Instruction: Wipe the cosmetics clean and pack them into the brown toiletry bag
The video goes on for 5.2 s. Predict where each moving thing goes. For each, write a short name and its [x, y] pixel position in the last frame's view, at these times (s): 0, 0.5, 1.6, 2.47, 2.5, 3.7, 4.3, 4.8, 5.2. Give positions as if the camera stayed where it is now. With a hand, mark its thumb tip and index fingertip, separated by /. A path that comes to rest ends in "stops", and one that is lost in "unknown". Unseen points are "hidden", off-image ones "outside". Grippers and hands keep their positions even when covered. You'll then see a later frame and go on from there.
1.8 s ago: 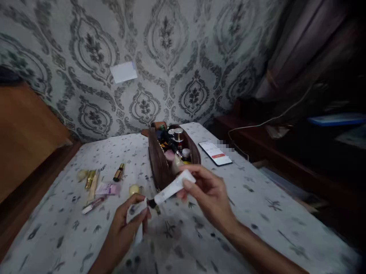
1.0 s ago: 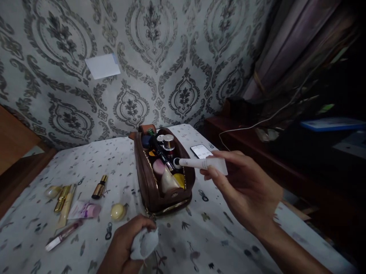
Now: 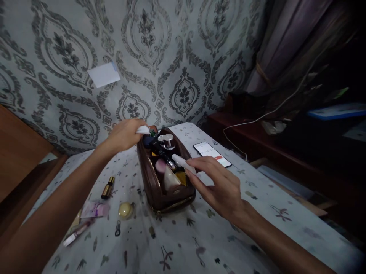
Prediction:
white squeeze tube with dark cap: [183, 162] [184, 164] [189, 167] [186, 169] [186, 169] [173, 176] [169, 183] stops
white cleaning wipe: [143, 130] [154, 133] [144, 110] [164, 153] [164, 153] [164, 157] [166, 158] [159, 157] [159, 157]
black cosmetic tube: [164, 155] [164, 154] [154, 146] [161, 168] [161, 168] [163, 173] stops
left hand: [143, 135]/[146, 134] [152, 140]/[154, 140] [152, 114]/[148, 117] [167, 163]/[163, 163] [168, 164]/[164, 164] [165, 165]/[164, 166] [167, 164]/[167, 167] [157, 160]/[162, 164] [157, 161]/[162, 164]
right hand: [191, 171]/[184, 165] [193, 173]/[187, 166] [199, 173]/[193, 168] [197, 176]/[194, 167] [197, 176]/[194, 167] [175, 169]/[175, 165] [176, 177]/[168, 177] [173, 174]/[165, 175] [172, 173]/[164, 175]

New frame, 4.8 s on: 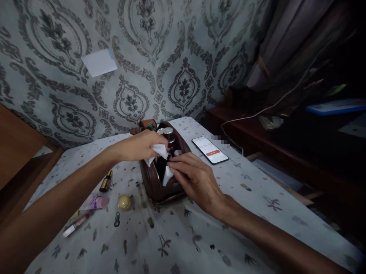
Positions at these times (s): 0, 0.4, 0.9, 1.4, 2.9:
white cleaning wipe: [159, 151] [159, 151] [161, 152] [126, 139] hidden
left hand: [156, 154]/[161, 157] [157, 154]/[162, 158] [157, 154]/[170, 160] [139, 139]/[145, 135] [67, 209]/[62, 214]
right hand: [173, 167]/[165, 168] [172, 167]/[164, 168] [172, 167]/[166, 169] [177, 171]/[171, 172] [119, 239]/[112, 240]

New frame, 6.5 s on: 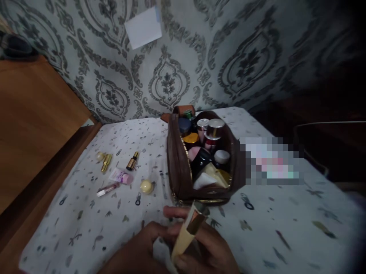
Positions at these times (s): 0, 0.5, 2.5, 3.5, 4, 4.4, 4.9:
white cleaning wipe: [162, 252] [179, 194] hidden hidden hidden [94, 172] hidden
beige tube with gold cap: [188, 232] [294, 186] hidden [197, 152] [192, 151] stops
left hand: outside/[184, 250] [166, 185]/[195, 170] [170, 184]/[191, 173] [169, 185]/[185, 173] [147, 189]/[156, 172] [97, 160]/[101, 165] [102, 181]/[106, 177]
right hand: [175, 261]/[163, 232] [289, 197]/[264, 199] [196, 162]/[191, 169] [192, 156]/[182, 149] [194, 149]/[183, 139] unknown

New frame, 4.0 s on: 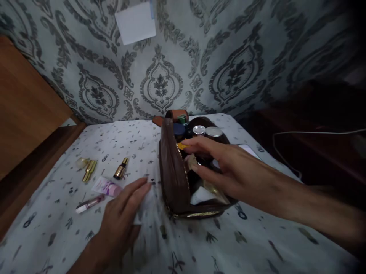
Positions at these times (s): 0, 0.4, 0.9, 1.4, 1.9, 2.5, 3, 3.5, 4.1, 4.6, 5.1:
white cleaning wipe: hidden [70, 188] hidden hidden hidden hidden [87, 249] [90, 254] [94, 260] [95, 264] [115, 254]
shiny gold cosmetic tube: [89, 170] [89, 170] [89, 170] [89, 170] [89, 170] [106, 221] [109, 242] [126, 215] [134, 218] [132, 216] [136, 211]
left hand: [137, 207]/[149, 186] [74, 172]/[81, 176] [81, 196]/[88, 189] [90, 207]/[93, 202] [85, 177]/[84, 179] [81, 248]/[91, 232] [96, 245]/[112, 228] unknown

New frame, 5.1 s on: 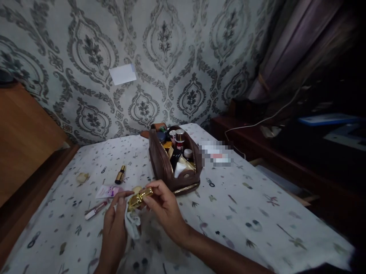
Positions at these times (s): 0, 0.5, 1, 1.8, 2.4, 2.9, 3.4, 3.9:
white cleaning wipe: [132, 219] [128, 221] [124, 223] [116, 215] [111, 209] [128, 232] [133, 234] [129, 228]
shiny gold cosmetic tube: [141, 198] [138, 212] [131, 221] [126, 224] [123, 215] [127, 214] [128, 203] [132, 201]
left hand: [123, 195]/[132, 192] [133, 209]/[135, 193] [128, 200]/[127, 201] [120, 206]/[125, 211] [102, 206]/[120, 202] [118, 214]/[127, 204] [129, 223]/[127, 214] [131, 214]/[130, 211]
right hand: [145, 196]/[145, 190] [135, 218]/[131, 210] [127, 233]/[127, 220] [127, 232]/[131, 222] [131, 221]/[129, 218] [130, 227]/[133, 226] [131, 222]/[135, 220] [131, 221]/[136, 210]

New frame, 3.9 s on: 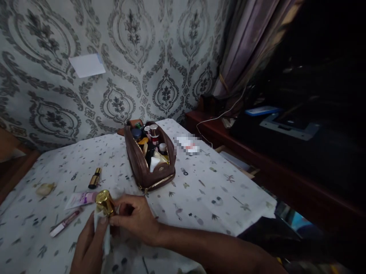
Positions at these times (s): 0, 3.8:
white cleaning wipe: [104, 232] [143, 151]
shiny gold cosmetic tube: [106, 203] [174, 142]
left hand: [105, 217]/[105, 214] [134, 153]/[144, 145]
right hand: [101, 224]/[109, 212] [177, 139]/[175, 132]

